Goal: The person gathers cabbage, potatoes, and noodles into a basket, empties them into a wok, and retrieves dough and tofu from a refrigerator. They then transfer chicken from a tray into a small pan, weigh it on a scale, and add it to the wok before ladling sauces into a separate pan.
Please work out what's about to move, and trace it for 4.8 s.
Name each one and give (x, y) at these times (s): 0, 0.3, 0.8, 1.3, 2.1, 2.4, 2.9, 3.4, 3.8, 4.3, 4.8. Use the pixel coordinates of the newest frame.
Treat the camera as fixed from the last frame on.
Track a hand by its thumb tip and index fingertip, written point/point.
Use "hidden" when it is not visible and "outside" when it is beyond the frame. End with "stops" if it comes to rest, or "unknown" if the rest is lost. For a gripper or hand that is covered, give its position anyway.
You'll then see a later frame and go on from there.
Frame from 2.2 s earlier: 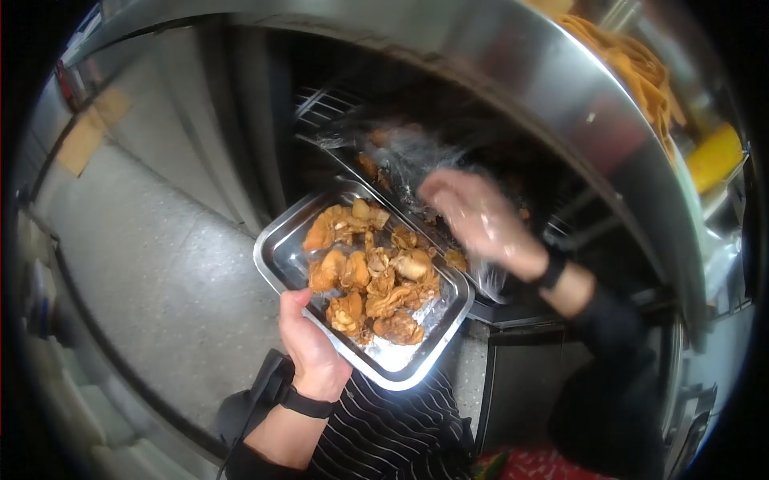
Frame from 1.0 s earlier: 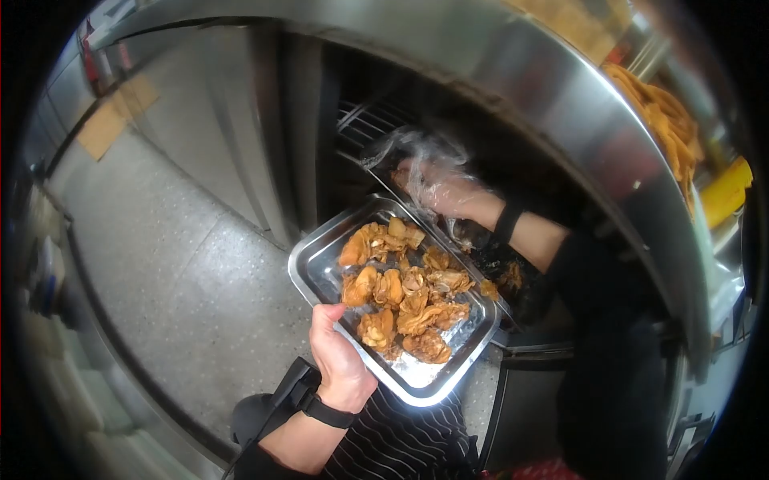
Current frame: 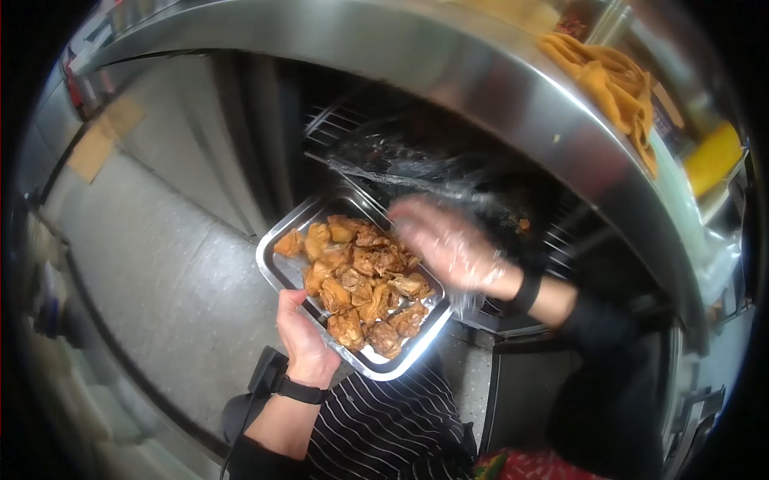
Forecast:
right hand: (404, 247)/(397, 219) (489, 229)/(479, 230) (503, 155)/(510, 156) (499, 146)/(506, 144) (492, 141)/(501, 135) (490, 146)/(500, 136) (500, 149)/(505, 143) (503, 157)/(507, 144) (509, 158)/(511, 157) (503, 153)/(507, 152) (502, 153)/(505, 151)

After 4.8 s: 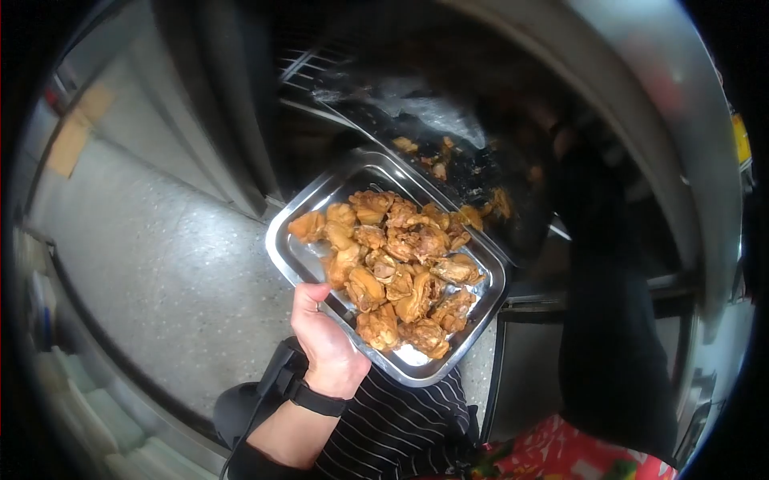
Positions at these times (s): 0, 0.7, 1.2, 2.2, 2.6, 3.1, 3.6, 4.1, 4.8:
small steel tray: (386, 266) (388, 263) (386, 264) (372, 266) (356, 269) (348, 266) (323, 252) (304, 250) hidden
pile of chicken pieces: (394, 266) (392, 258) (387, 260) (364, 256) (345, 248) (327, 252) (326, 252) (309, 250) hidden
left hand: (323, 281)/(346, 257) (324, 280)/(344, 257) (324, 282)/(344, 260) (325, 284)/(346, 257) (307, 298)/(326, 259) (291, 303)/(304, 262) (253, 284)/(274, 250) (247, 287)/(262, 254) unknown
right hand: (515, 93)/(517, 91) (513, 131)/(515, 126) (496, 200)/(491, 193) (413, 333)/(419, 249) (386, 346)/(363, 297) (374, 339)/(358, 264) (364, 160)/(359, 161) (366, 148)/(364, 109) unknown

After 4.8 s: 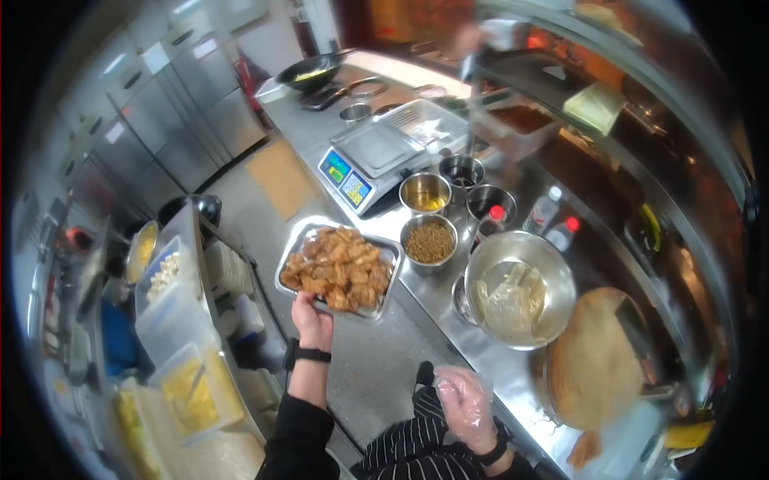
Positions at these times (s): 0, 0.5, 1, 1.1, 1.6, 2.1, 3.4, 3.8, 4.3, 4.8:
small steel tray: (339, 268) (357, 156) (380, 151) (380, 151) (380, 151) (380, 151) (380, 151) (380, 151) (376, 141) (300, 74)
pile of chicken pieces: (339, 268) (358, 156) (384, 150) (384, 150) (384, 150) (384, 150) (384, 150) (384, 150) (379, 137) (301, 71)
handful of chicken pieces: hidden hidden hidden hidden hidden (367, 142) (385, 141) (389, 173) (387, 148) (361, 106)
left hand: (312, 294)/(308, 285) (334, 158)/(336, 155) (319, 125)/(324, 130) (307, 121)/(310, 124) (322, 133)/(324, 134) (306, 167)/(309, 169) (295, 177)/(299, 180) (349, 159)/(352, 159) (356, 140)/(357, 142) (292, 75)/(296, 78)
right hand: (443, 389)/(442, 377) (386, 263)/(389, 261) (363, 222)/(365, 228) (365, 216)/(366, 223) (363, 205)/(364, 207) (366, 147)/(366, 142) (392, 133)/(398, 131) (400, 167)/(399, 162) (395, 143)/(396, 141) (367, 101)/(370, 101)

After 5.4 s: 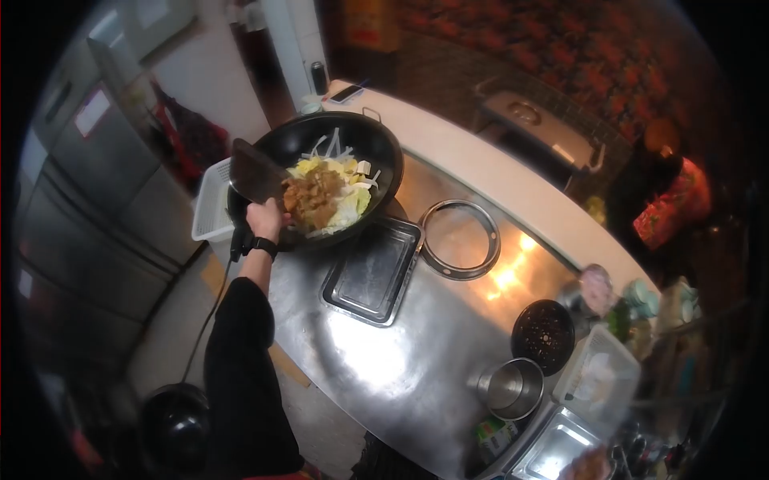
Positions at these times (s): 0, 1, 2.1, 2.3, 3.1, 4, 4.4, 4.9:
small steel tray: (257, 174) hidden outside outside outside outside outside outside

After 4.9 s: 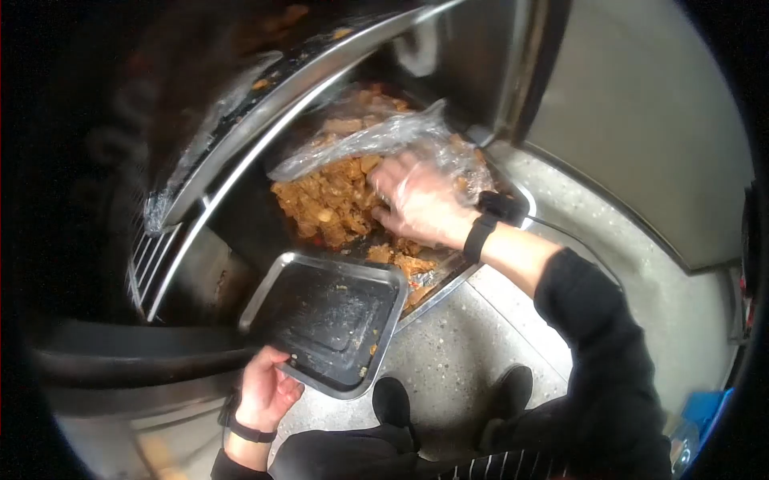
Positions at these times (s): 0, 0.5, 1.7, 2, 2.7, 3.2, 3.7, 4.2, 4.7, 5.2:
small steel tray: (324, 324) (328, 331) (327, 338) (317, 325) (315, 311) (318, 309) (324, 309) (325, 310) (329, 308) (333, 301)
braised rib piece: hidden hidden (374, 368) (368, 354) (370, 331) (375, 332) (369, 337) (368, 340) (373, 340) (377, 331)
handful of braised ribs: hidden hidden hidden (350, 200) (359, 254) (344, 298) (351, 307) (349, 310) (355, 310) (360, 303)
left hand: (280, 358)/(288, 353) (304, 370)/(307, 371) (311, 385)/(321, 374) (308, 375)/(317, 365) (309, 360)/(314, 346) (312, 360)/(321, 349) (309, 358)/(315, 352) (305, 359)/(315, 363) (308, 359)/(321, 360) (313, 352)/(322, 358)
right hand: (388, 212)/(382, 185) (345, 202)/(347, 175) (359, 198)/(363, 183) (351, 218)/(367, 190) (367, 232)/(356, 235) (345, 302)/(351, 283) (480, 155)/(480, 149) (485, 148)/(475, 113) (457, 151)/(449, 133) (480, 168)/(473, 151)

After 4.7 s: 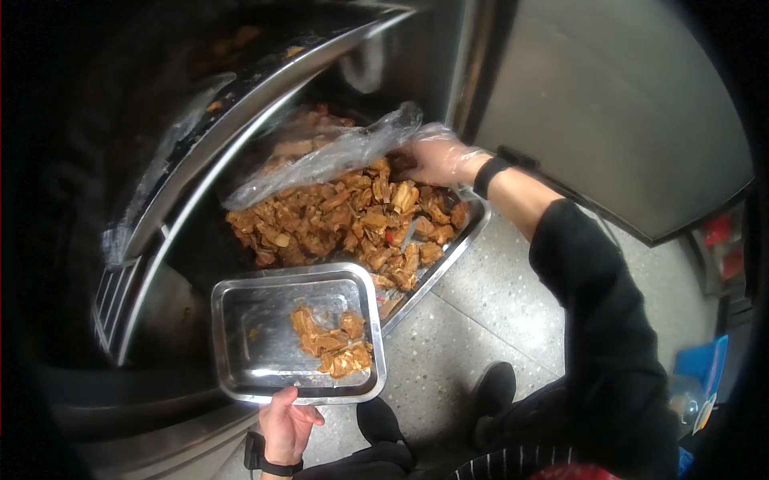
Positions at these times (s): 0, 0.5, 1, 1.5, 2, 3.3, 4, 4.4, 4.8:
small steel tray: (298, 334) (302, 326) (305, 328) (313, 325) (323, 333) (312, 330) (312, 328) (307, 328) (318, 323)
sheet of plastic wrap: (334, 156) (334, 156) (334, 156) (334, 156) (334, 156) (334, 156) (334, 156) (334, 156) (304, 153)
braised rib piece: (347, 360) (350, 351) (354, 349) (364, 346) (380, 367) (367, 365) (369, 364) (364, 359) (371, 358)
handful of braised ribs: (324, 332) (328, 325) (331, 322) (340, 320) (336, 355) (322, 353) (323, 353) (318, 351) (329, 346)
pair of braised rib chunks: hidden (416, 166) (431, 154) (427, 176) (349, 320) (339, 319) (339, 317) (333, 315) (338, 311)
braised rib piece: hidden hidden hidden hidden hidden hidden hidden (382, 166) (353, 274)
left hand: (286, 387)/(299, 387) (290, 380)/(300, 385) (297, 381)/(302, 377) (304, 380)/(309, 373) (316, 389)/(322, 376) (305, 384)/(309, 378) (305, 386)/(307, 375) (303, 383)/(310, 384) (312, 380)/(320, 382)
right hand: (409, 164)/(400, 147) (432, 179)/(424, 162) (440, 155)/(437, 145) (434, 174)/(432, 159) (350, 270)/(343, 249) (408, 149)/(385, 163) (360, 145)/(363, 144) (386, 156)/(380, 151) (345, 181)/(344, 156)

